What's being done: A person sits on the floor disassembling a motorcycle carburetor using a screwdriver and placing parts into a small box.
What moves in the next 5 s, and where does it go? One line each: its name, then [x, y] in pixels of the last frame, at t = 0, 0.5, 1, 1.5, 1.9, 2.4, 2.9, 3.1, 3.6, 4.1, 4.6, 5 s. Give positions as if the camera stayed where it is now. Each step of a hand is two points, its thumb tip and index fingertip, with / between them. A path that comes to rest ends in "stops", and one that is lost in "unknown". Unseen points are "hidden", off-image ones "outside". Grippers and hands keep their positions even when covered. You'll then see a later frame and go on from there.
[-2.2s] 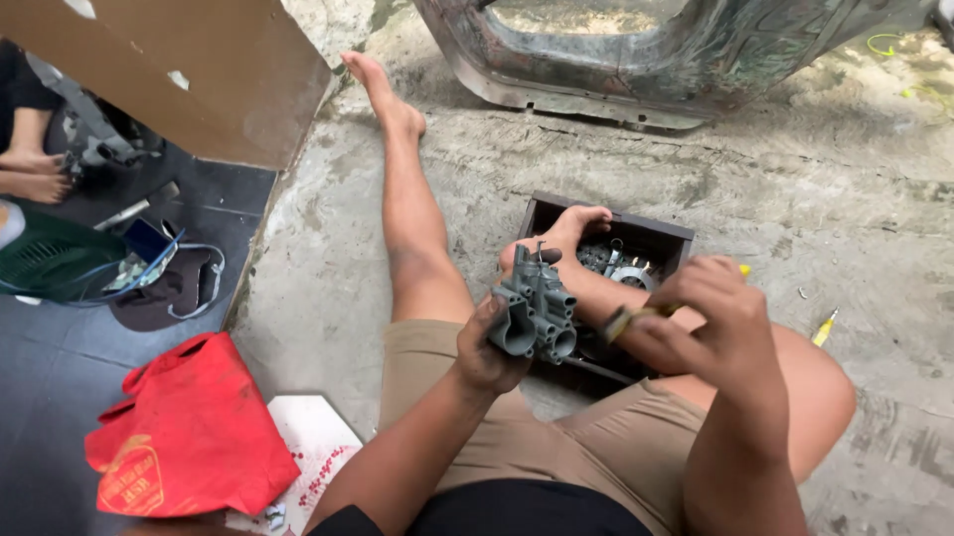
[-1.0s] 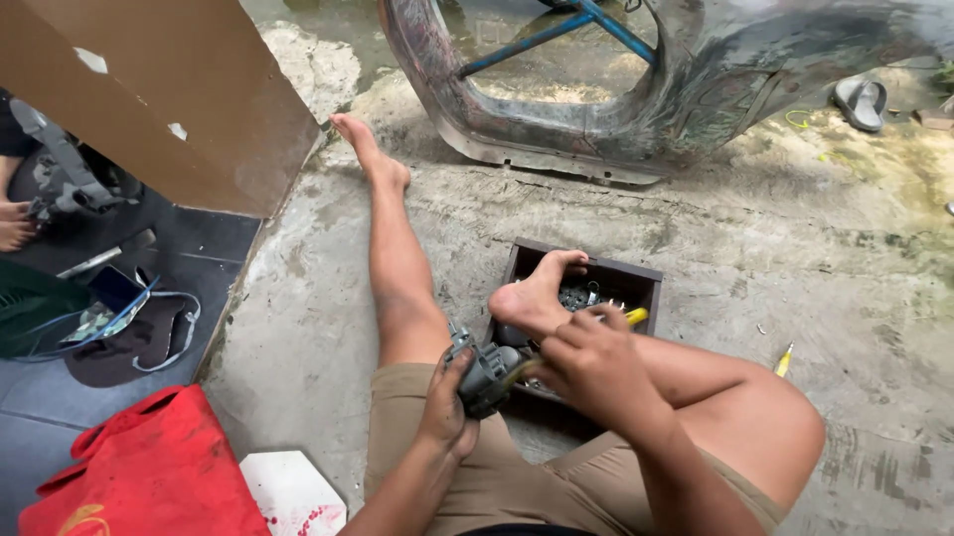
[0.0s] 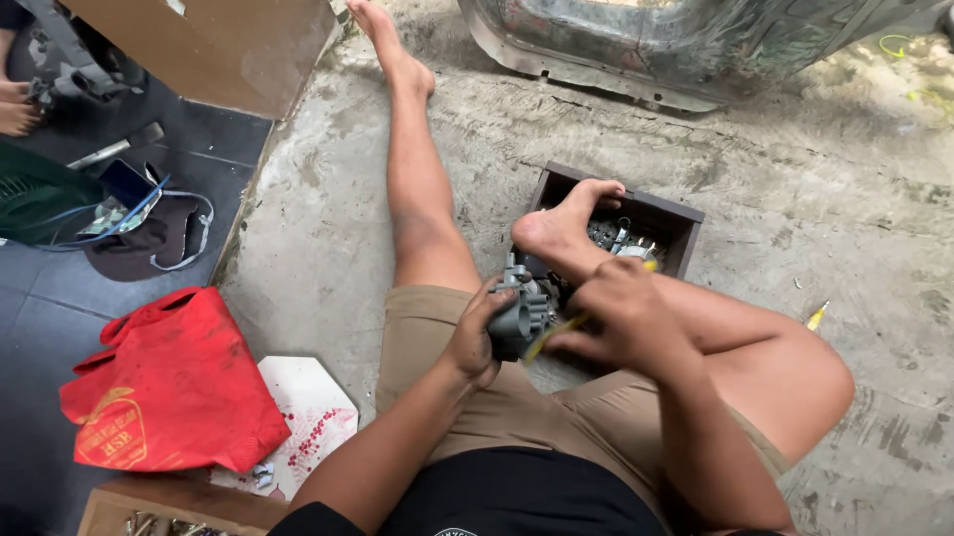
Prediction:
yellow-handled wire brush: [578, 320] [586, 324] [625, 299] [605, 304] [613, 309] [617, 297] [584, 334] [595, 315] [590, 338] [604, 315] [581, 335] [617, 300]
left hand: [507, 286]/[519, 271] [510, 289]/[521, 280] [519, 299]/[536, 286] [505, 298]/[540, 270] [503, 303]/[541, 271] [491, 302]/[537, 274] [496, 301]/[537, 274] [502, 306]/[543, 276] [501, 305]/[534, 280] [508, 321]/[540, 288] [467, 309]/[492, 265] [424, 316]/[438, 263]
right hand: [546, 332]/[583, 310] [560, 329]/[597, 311] [581, 315]/[619, 295] [570, 332]/[599, 310] [573, 330]/[605, 308] [575, 317]/[613, 301] [558, 354]/[594, 329] [570, 337]/[602, 313] [564, 363]/[596, 334] [579, 352]/[608, 325] [560, 353]/[591, 327] [578, 342]/[608, 319]

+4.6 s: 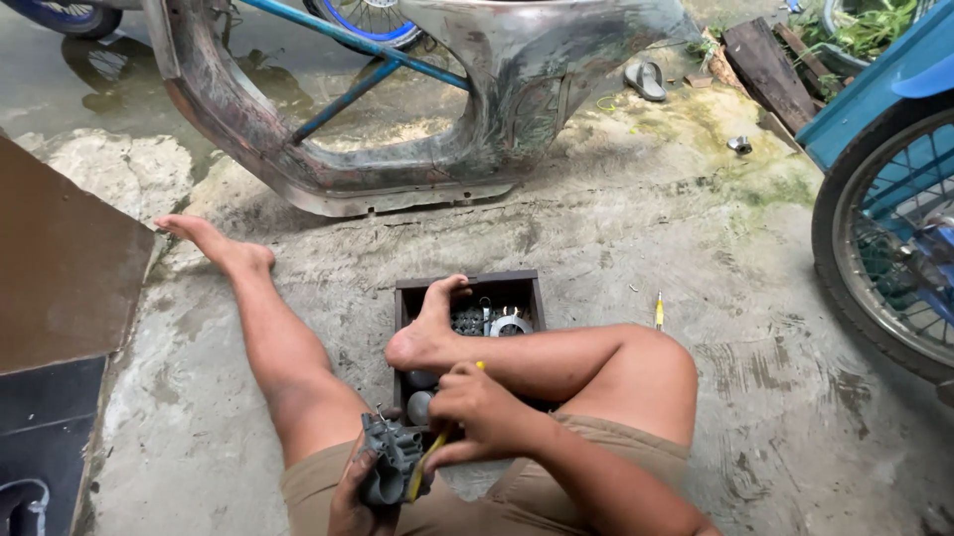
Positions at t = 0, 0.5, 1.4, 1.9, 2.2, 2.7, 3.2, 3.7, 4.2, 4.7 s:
gray metal carburetor: [392, 459] [390, 460] [390, 461] [392, 461] [397, 463] [390, 449] [394, 439] [399, 451] [396, 441] [385, 432]
yellow-handled wire brush: [440, 439] [457, 392] [458, 393] [447, 440] [450, 421] [445, 443] [469, 384] [466, 409] [465, 435] [475, 371]
left hand: [331, 471]/[348, 414] [288, 504]/[295, 439] [166, 234]/[182, 229] [170, 233]/[185, 228] [167, 234]/[183, 231] [152, 237]/[166, 237] [390, 442]/[396, 374] [368, 453]/[400, 393] [365, 447]/[385, 394] [349, 426]/[369, 401]
right hand: [428, 467]/[445, 427] [441, 447]/[458, 412] [439, 414]/[461, 386] [439, 474]/[448, 430] [439, 445]/[457, 414] [437, 459]/[453, 420] [443, 420]/[469, 390] [450, 438]/[469, 402] [446, 447]/[466, 410] [447, 394]/[472, 372]

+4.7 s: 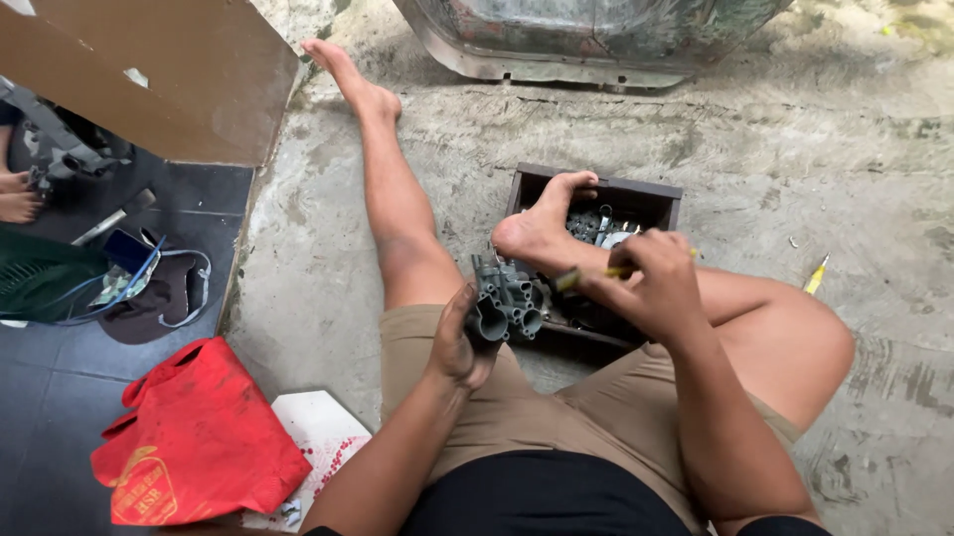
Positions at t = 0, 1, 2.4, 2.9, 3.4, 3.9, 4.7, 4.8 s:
gray metal carburetor: [505, 301] [503, 314] [506, 320] [505, 325] [496, 331] [502, 330] [510, 341] [512, 338]
yellow-handled wire brush: [614, 272] [561, 318] [589, 293] [582, 285] [567, 298] [594, 280] [563, 304] [562, 299]
left hand: [474, 284]/[497, 267] [464, 290]/[496, 282] [520, 332]/[512, 291] [508, 337]/[509, 298] [507, 348]/[502, 304] [490, 336]/[502, 306] [485, 329]/[509, 313] [489, 329]/[509, 310]
right hand: [576, 286]/[610, 273] [540, 331]/[568, 303] [566, 304]/[588, 289] [562, 307]/[579, 288] [551, 306]/[574, 290] [567, 294]/[594, 280] [546, 307]/[542, 307] [548, 305]/[546, 307]

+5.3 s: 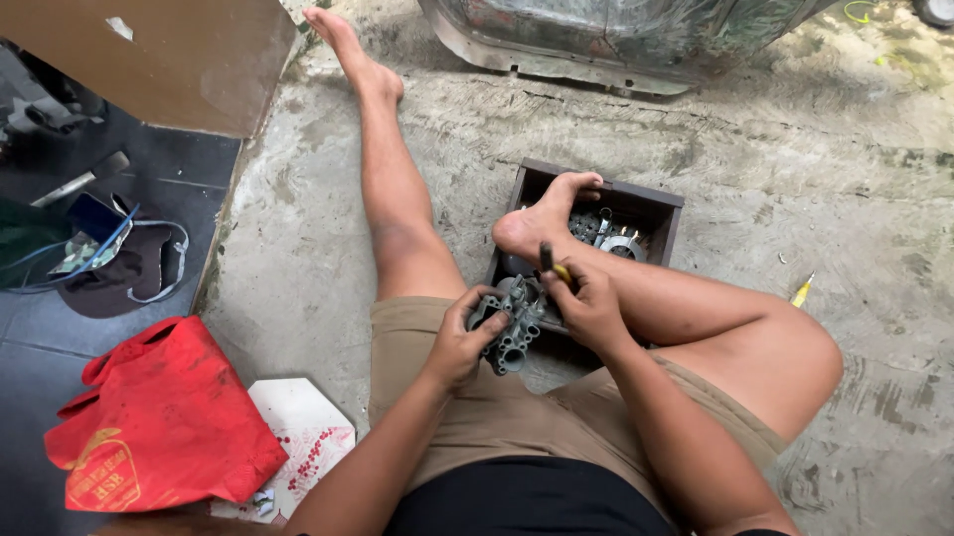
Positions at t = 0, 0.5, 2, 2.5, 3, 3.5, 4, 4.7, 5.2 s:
gray metal carburetor: [510, 320] [504, 329] [505, 314] [554, 305] [555, 307] [525, 320] [496, 328] [499, 341] [502, 349]
yellow-handled wire brush: [563, 274] [551, 305] [586, 292] [608, 297] [601, 293] [570, 319] [598, 322] [559, 323] [540, 359]
left hand: [508, 316]/[508, 298] [500, 328]/[512, 310] [485, 304]/[491, 283] [506, 293]/[503, 267] [516, 297]/[513, 288] [466, 321]/[523, 305] [442, 319]/[492, 278] [461, 319]/[500, 296] [457, 322]/[501, 302]
right hand: [548, 280]/[549, 292] [543, 308]/[547, 320] [555, 291]/[541, 283] [595, 305]/[567, 277] [594, 289]/[554, 285] [584, 306]/[535, 337] [605, 316]/[568, 315] [544, 335]/[564, 328] [522, 364]/[550, 354]

